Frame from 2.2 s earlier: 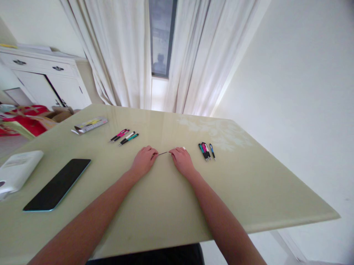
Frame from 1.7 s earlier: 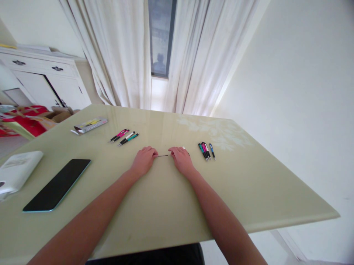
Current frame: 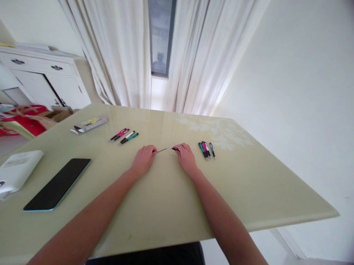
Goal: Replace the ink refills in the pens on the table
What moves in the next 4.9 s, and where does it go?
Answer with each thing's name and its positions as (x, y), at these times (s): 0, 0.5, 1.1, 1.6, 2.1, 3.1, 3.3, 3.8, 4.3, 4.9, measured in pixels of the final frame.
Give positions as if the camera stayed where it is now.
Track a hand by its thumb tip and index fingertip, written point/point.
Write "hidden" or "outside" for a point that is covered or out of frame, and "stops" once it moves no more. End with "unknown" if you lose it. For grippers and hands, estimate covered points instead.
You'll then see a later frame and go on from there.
white pen: (186, 149) (186, 149) (186, 149) (186, 149) (183, 150) (169, 155) (168, 155) (168, 154) stops
black pen grip section: (176, 149) (180, 145) (171, 150) (161, 152) (155, 150) (157, 155) (157, 155) (159, 153) (162, 151) (163, 152)
left hand: (156, 151)/(156, 153) (157, 152)/(158, 154) (160, 153)/(160, 154) (164, 155)/(164, 152) (161, 150)/(162, 148) (163, 156)/(163, 155) (163, 156)/(164, 155) (163, 154)/(161, 154) (159, 148)/(160, 152) (161, 151)/(161, 151)
right hand: (177, 151)/(173, 149) (177, 146)/(176, 144) (170, 152)/(169, 150) (163, 156)/(163, 155) (182, 149)/(182, 151) (169, 155)/(167, 155) (169, 155)/(166, 156) (171, 152)/(170, 159) (173, 150)/(173, 157) (173, 150)/(173, 157)

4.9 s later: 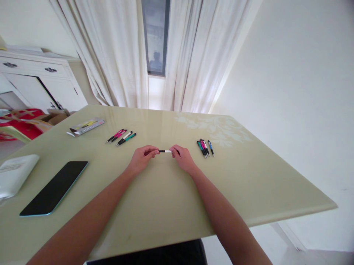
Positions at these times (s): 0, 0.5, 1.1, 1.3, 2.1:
white pen: (168, 152) (168, 150) (168, 150) (167, 151) (192, 135)
left hand: (159, 150)/(159, 150) (157, 149)/(159, 153) (159, 150)/(159, 156) (157, 150)/(159, 155) (160, 155)/(158, 160)
right hand: (171, 149)/(171, 156) (172, 148)/(170, 153) (172, 148)/(171, 153) (171, 147)/(172, 155) (189, 138)/(188, 145)

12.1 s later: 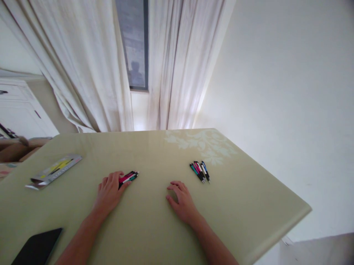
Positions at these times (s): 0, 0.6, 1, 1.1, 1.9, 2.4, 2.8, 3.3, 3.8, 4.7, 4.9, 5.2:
teal pen: (130, 179) (161, 191) (163, 185) (162, 186) (165, 185) (165, 187) (164, 186) (165, 186) (165, 186) (182, 170) (183, 169) (186, 169)
left hand: (126, 180)/(123, 175) (157, 192)/(157, 192) (156, 189)/(156, 186) (157, 189)/(157, 187) (157, 188)/(156, 191) (158, 189)/(157, 188) (158, 189)/(158, 191) (159, 190)/(159, 192) (158, 190)/(160, 190) (158, 190)/(158, 191) (159, 190)/(158, 193) (161, 190)/(160, 194)
right hand: (169, 197)/(167, 190) (161, 191)/(160, 189) (169, 180)/(168, 187) (170, 180)/(168, 186) (171, 178)/(169, 182) (169, 181)/(168, 184) (170, 181)/(168, 184) (170, 181)/(168, 183) (170, 180)/(169, 183) (185, 171)/(185, 173) (184, 171)/(185, 172) (168, 187)/(169, 189)

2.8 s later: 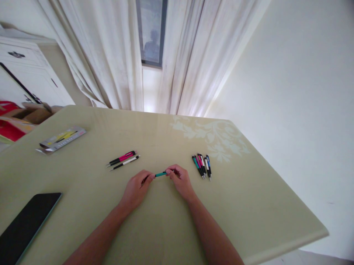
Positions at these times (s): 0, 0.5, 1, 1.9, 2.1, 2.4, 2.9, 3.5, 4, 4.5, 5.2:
teal pen: (161, 174) (162, 175) (162, 174) (183, 160) (185, 160) stops
thin ink refill: hidden hidden hidden (157, 175) (158, 175) (160, 178) (177, 161) (169, 163) (164, 162) stops
left hand: (155, 176)/(155, 177) (155, 176)/(156, 178) (154, 177)/(157, 176) (154, 177)/(154, 176) (156, 177)/(155, 179) (157, 177)/(156, 179) (151, 173)/(152, 168) (155, 176)/(157, 174) (155, 177)/(155, 174) (153, 177)/(157, 176) (151, 174)/(155, 171)
right hand: (167, 170)/(166, 172) (168, 170)/(166, 171) (168, 169)/(167, 171) (186, 163)/(186, 164) (186, 162)/(187, 163) (165, 176)/(166, 178) (179, 167)/(179, 170) (173, 170)/(173, 171) (163, 171)/(164, 171) (156, 178)/(155, 178) (173, 165)/(171, 162)

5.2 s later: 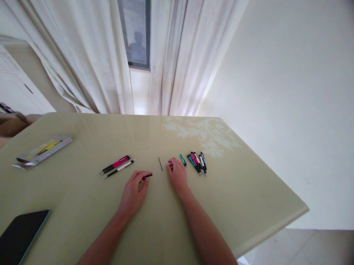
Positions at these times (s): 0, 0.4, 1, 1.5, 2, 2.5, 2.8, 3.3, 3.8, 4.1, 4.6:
black pen grip section: (147, 176) (147, 176) (164, 166) (176, 162) stops
thin ink refill: (160, 163) (160, 163) (160, 163) (160, 163) (161, 164) (155, 174) (156, 180) (156, 177) (152, 178) stops
left hand: (148, 177)/(152, 173) (149, 178)/(152, 174) (148, 177)/(147, 168) (149, 177)/(151, 173) (151, 179)/(152, 177) (150, 180)/(152, 172) (151, 181)/(151, 182) (148, 178)/(149, 178) (145, 176)/(141, 171) (152, 179)/(150, 173) (153, 180)/(153, 180)
right hand: (169, 165)/(167, 163) (167, 165)/(165, 166) (168, 169)/(169, 170) (177, 165)/(178, 167) (163, 170)/(162, 164) (162, 178)/(155, 179) (162, 177)/(158, 175) (163, 175)/(161, 176) (164, 173)/(162, 173) (158, 176)/(157, 176) (158, 177)/(156, 179)

